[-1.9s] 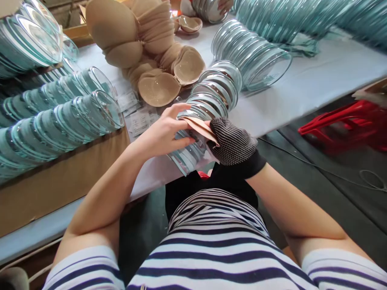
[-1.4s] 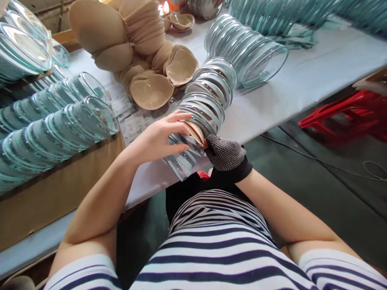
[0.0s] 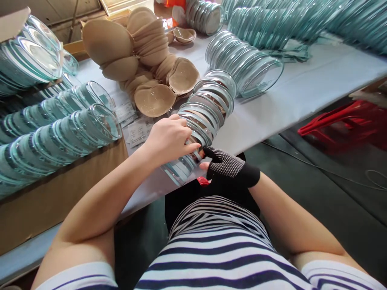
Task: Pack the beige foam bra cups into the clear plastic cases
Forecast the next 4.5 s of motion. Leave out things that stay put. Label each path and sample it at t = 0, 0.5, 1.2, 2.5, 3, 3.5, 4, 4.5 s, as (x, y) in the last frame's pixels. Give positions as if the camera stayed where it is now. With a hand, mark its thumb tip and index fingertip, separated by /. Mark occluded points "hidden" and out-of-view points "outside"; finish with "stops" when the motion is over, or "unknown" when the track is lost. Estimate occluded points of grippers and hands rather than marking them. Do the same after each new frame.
row of clear plastic cases with teal rims: (201, 121) (201, 123) (202, 122) (194, 127) stops
pair of beige foam bra cups: (169, 89) (169, 89) (169, 89) (176, 93) (137, 107) (154, 170) (166, 170) (156, 161)
left hand: (198, 144)/(184, 143) (198, 144)/(182, 144) (199, 142)/(184, 143) (139, 141)/(144, 142) (89, 110)/(129, 107) (144, 148)/(144, 160) (146, 152)/(153, 156) (142, 157)/(150, 162)
right hand: (199, 165)/(197, 158) (203, 159)/(199, 158) (201, 163)/(199, 159) (175, 83)/(174, 84) unknown

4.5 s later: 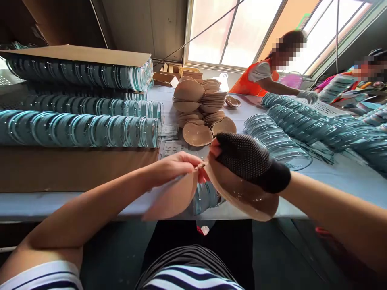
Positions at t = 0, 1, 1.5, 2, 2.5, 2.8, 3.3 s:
pair of beige foam bra cups: (209, 187) (174, 256) (186, 271) (172, 266) (158, 186) (160, 184) (152, 164)
left hand: (201, 179)/(204, 185) (178, 193)/(166, 195) (191, 267)/(181, 277) (180, 219)/(173, 228) (145, 161)/(145, 156) (151, 171)/(148, 175) (136, 152)/(147, 150)

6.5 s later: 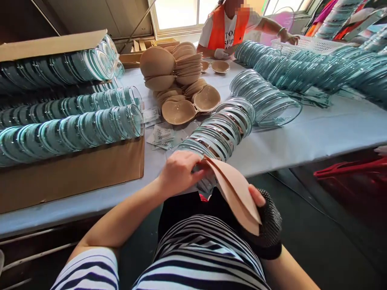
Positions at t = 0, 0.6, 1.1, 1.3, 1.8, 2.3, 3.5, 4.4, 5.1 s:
pair of beige foam bra cups: (235, 193) (225, 192) (211, 167) (209, 165) (208, 165) (208, 165) (212, 168) hidden hidden
left hand: (207, 171)/(201, 169) (211, 182)/(203, 154) (200, 183)/(199, 149) (197, 180)/(198, 156) (198, 182)/(207, 164) (208, 175)/(204, 166) (208, 181)/(207, 174) (210, 173)/(203, 165) (208, 183)/(213, 161)
right hand: (238, 209)/(242, 186) (235, 203)/(230, 176) (219, 175)/(222, 162) (220, 173)/(220, 163) (226, 175)/(220, 174) (221, 181)/(217, 180) (220, 171)/(219, 175) (220, 178)/(213, 176) (217, 175)/(213, 173)

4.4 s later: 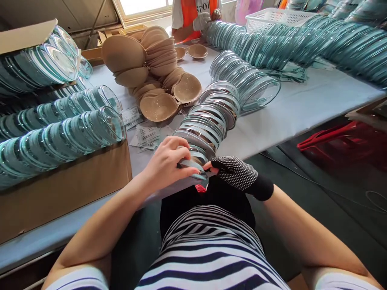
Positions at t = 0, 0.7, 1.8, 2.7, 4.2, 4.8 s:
row of clear plastic cases with teal rims: (204, 129) (208, 128) (207, 131) (209, 151) (208, 152) (208, 154)
left hand: (197, 168)/(190, 160) (197, 178)/(200, 154) (191, 174)/(197, 146) (189, 93)/(190, 94) (193, 93)/(194, 95) (200, 91)/(205, 101)
right hand: (208, 170)/(202, 169) (206, 168)/(202, 166) (220, 82)/(226, 74) (222, 82)/(211, 86) (221, 111)/(218, 114) (217, 118)/(215, 120)

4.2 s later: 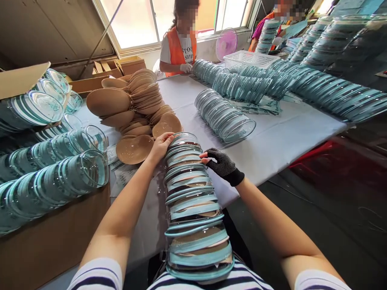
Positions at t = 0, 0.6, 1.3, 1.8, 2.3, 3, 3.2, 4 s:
row of clear plastic cases with teal rims: (192, 201) (193, 201) (192, 199) (192, 203) (193, 200) (193, 205) (192, 202) (194, 212)
left hand: (176, 137)/(178, 136) (182, 137)/(189, 141) (184, 141)/(183, 145) (186, 144)/(188, 136) (189, 147)/(188, 137) (189, 147)/(189, 137) (189, 147)/(189, 138) (193, 150)/(198, 143)
right hand: (203, 158)/(201, 159) (201, 159)/(200, 158) (180, 145)/(187, 148) (203, 149)/(206, 151) (205, 171)/(210, 171) (205, 172)/(209, 172) (207, 166)/(214, 168) (181, 148)/(185, 159)

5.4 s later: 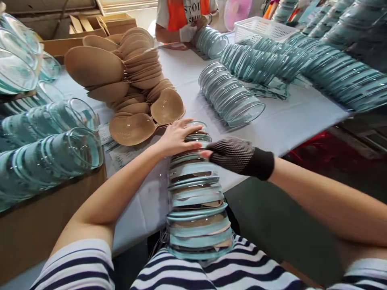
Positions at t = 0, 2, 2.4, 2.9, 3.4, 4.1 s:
row of clear plastic cases with teal rims: (195, 192) (196, 183) (195, 181) (195, 179) (190, 163) (190, 168)
left hand: (200, 142)/(203, 127) (206, 140)/(207, 127) (206, 139)/(207, 126) (204, 137)/(206, 124) (195, 228)/(216, 206) (204, 222)/(208, 207)

